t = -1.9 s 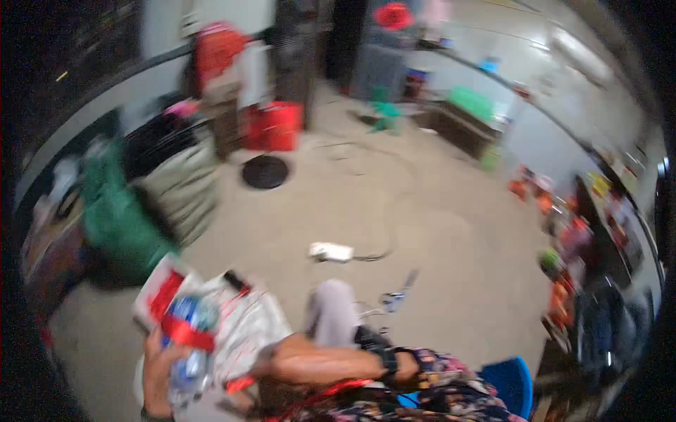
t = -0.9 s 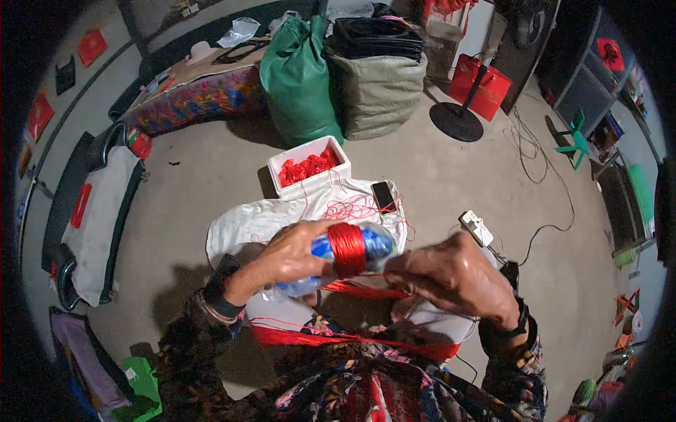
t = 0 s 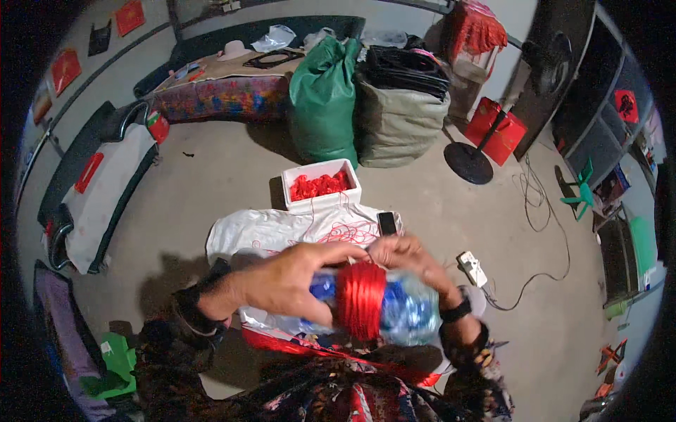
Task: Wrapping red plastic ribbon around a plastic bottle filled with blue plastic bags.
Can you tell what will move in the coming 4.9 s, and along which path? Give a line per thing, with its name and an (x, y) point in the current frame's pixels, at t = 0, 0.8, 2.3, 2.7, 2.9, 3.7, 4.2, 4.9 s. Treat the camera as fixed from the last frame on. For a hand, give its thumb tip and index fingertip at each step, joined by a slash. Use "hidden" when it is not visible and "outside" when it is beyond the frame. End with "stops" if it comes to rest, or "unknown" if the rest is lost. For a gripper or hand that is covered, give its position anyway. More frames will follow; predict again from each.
plastic bottle filled with blue bags: (372, 306) (300, 234) (339, 302) (298, 255) (329, 310) (300, 239) (338, 304) (317, 259)
red plastic ribbon: (361, 298) (316, 225) (347, 295) (310, 248) (347, 305) (309, 234) (345, 298) (330, 253)
left hand: (331, 321)/(367, 258) (307, 253)/(319, 208) (311, 316)/(344, 263) (298, 267)/(312, 230) (312, 320)/(343, 266) (279, 262)/(304, 213) (314, 312)/(341, 260) (304, 278)/(322, 223)
right hand: (382, 258)/(368, 258) (363, 289)/(359, 286) (361, 247)/(353, 254) (356, 289)/(353, 286) (355, 248)/(350, 252) (348, 275)/(344, 279) (359, 243)/(349, 246) (350, 268)/(345, 270)

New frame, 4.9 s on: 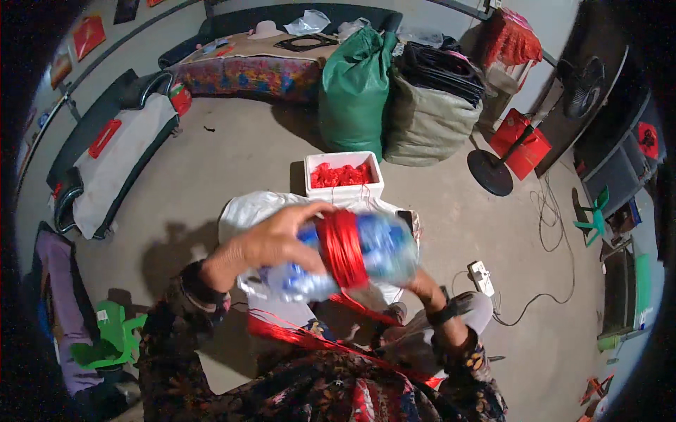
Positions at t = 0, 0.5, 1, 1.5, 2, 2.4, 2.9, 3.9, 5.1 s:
plastic bottle filled with blue bags: (333, 255) (349, 297) (335, 282) (308, 249) (298, 233) (324, 245) (336, 285) (312, 263) (297, 234)
red plastic ribbon: (343, 249) (354, 290) (350, 282) (324, 243) (312, 224) (331, 239) (352, 277) (330, 259) (306, 223)
left hand: (319, 275)/(340, 217) (325, 309)/(354, 250) (322, 295)/(336, 255) (315, 265)/(323, 225) (303, 243)/(310, 205) (308, 263)/(331, 214) (320, 297)/(349, 247) (309, 280)/(322, 240) (291, 244)/(303, 210)
right hand: (363, 266)/(356, 267) (369, 246)/(362, 245) (376, 251)/(374, 249) (378, 265)/(373, 262) (356, 288)/(353, 280) (354, 266)/(345, 261) (365, 235)/(355, 236) (363, 277)/(356, 273) (347, 272)/(347, 271)

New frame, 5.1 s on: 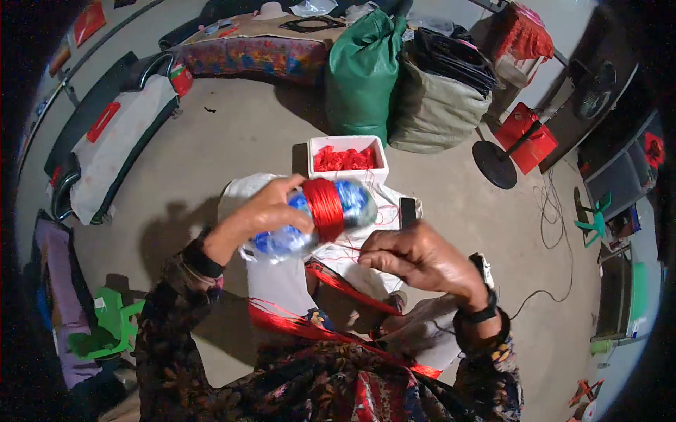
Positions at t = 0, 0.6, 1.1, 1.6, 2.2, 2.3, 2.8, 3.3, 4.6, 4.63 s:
plastic bottle filled with blue bags: (312, 218) (299, 195) (292, 211) (280, 213) (311, 241) (323, 253) (361, 325) (326, 264) (333, 304) (338, 312)
red plastic ribbon: (325, 209) (308, 185) (301, 201) (297, 211) (331, 241) (346, 266) (374, 315) (347, 266) (354, 309) (358, 315)
left hand: (306, 230)/(319, 193) (284, 203)/(296, 175) (276, 227)/(287, 208) (259, 207)/(278, 205) (306, 249)/(316, 226) (323, 265)/(332, 230) (351, 343)/(371, 281) (328, 280)/(342, 226) (322, 315)/(346, 261) (323, 326)/(351, 271)
right hand: (367, 264)/(366, 262) (356, 262)/(358, 258) (384, 337)/(368, 333) (439, 347)/(428, 344) (414, 378)/(402, 371) (418, 371)/(408, 362) (388, 248)/(379, 251) (394, 328)/(381, 320) (389, 283)/(387, 274) (388, 270)/(385, 263)

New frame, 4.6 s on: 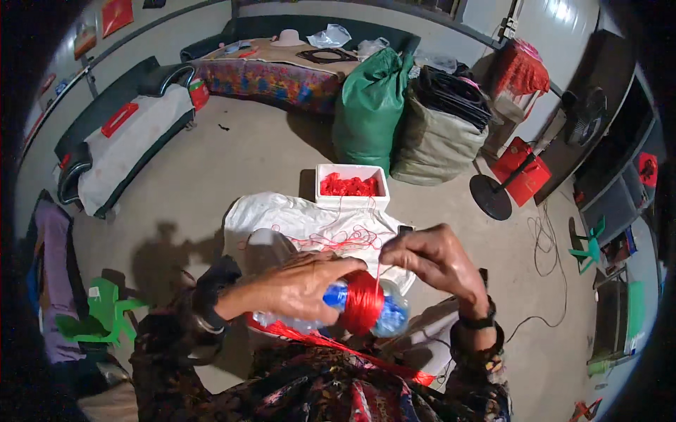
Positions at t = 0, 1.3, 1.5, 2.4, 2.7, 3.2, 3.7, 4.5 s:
plastic bottle filled with blue bags: (343, 304) (340, 243) (329, 249) (339, 270) (343, 291) (330, 256) (358, 322) (341, 295)
red plastic ribbon: (362, 301) (351, 236) (340, 241) (355, 263) (365, 288) (343, 249) (368, 315) (350, 292)
left hand: (329, 315)/(356, 269) (328, 241)/(342, 225) (314, 248)/(326, 225) (341, 283)/(352, 239) (353, 304)/(367, 259) (324, 271)/(337, 222) (336, 331)/(364, 278) (325, 312)/(350, 258)
right hand: (389, 260)/(387, 258) (380, 307)/(370, 298) (385, 300)/(379, 296) (386, 332)/(377, 321) (389, 320)/(385, 313) (363, 315)/(359, 311) (371, 272)/(363, 271) (364, 301)/(355, 285)

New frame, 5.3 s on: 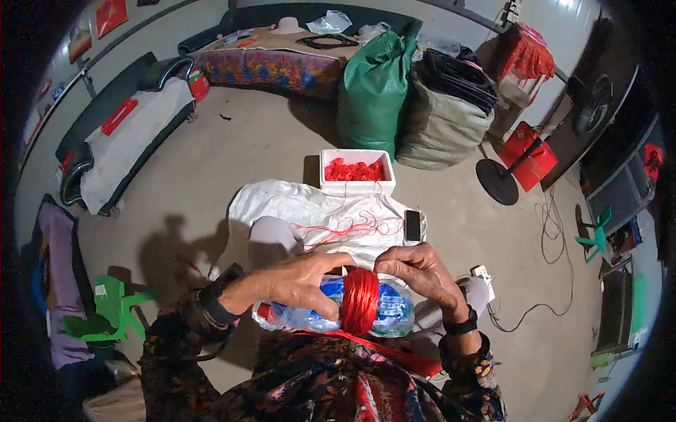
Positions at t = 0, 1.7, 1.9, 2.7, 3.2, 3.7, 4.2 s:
plastic bottle filled with blue bags: (346, 304) (362, 300) (323, 217) (312, 233) (314, 202) (340, 279) (317, 239)
red plastic ribbon: (360, 299) (362, 292) (333, 205) (331, 226) (323, 191) (337, 274) (328, 229)
left hand: (337, 322)/(364, 276) (325, 307)/(373, 249) (312, 235)/(326, 181) (313, 248)/(325, 206) (285, 226)/(300, 189) (315, 282)/(354, 236) (307, 240)/(319, 213)
right hand: (384, 267)/(377, 272) (387, 250)/(379, 248) (372, 278)/(367, 285) (370, 259)/(368, 257) (359, 263)/(355, 267) (370, 254)/(362, 253) (369, 289)/(366, 293)

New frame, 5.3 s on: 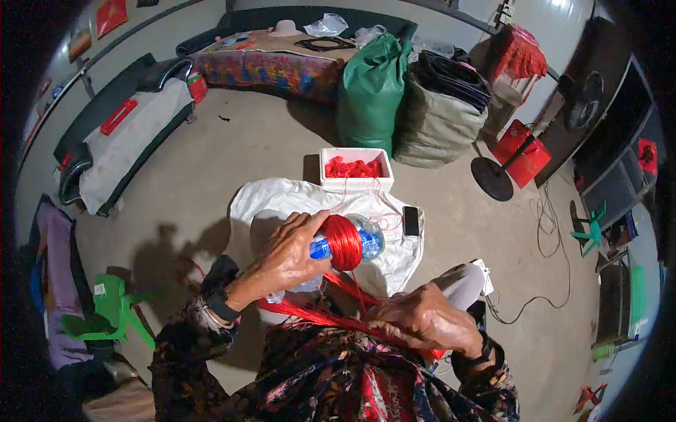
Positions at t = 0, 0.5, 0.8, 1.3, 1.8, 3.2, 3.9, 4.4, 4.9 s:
plastic bottle filled with blue bags: (330, 246) (336, 259) (316, 234) (322, 225) (369, 290) (370, 293) (367, 287) (328, 235) (354, 233)
red plastic ribbon: (343, 243) (340, 254) (331, 226) (328, 221) (373, 288) (385, 288) (382, 281) (349, 226) (360, 228)
left hand: (327, 266)/(325, 213) (323, 279)/(337, 215) (317, 250)/(323, 212) (318, 246)/(331, 196) (342, 304)/(373, 241) (356, 305)/(375, 252) (359, 296)/(374, 251) (332, 248)/(339, 213) (341, 249)/(353, 209)
right hand: (388, 332)/(383, 322) (362, 270)/(356, 274) (385, 286)/(380, 284) (363, 281)/(359, 284) (380, 245)/(375, 246) (388, 234)/(382, 239) (391, 233)/(387, 238) (392, 289)/(385, 288) (370, 281)/(366, 283)

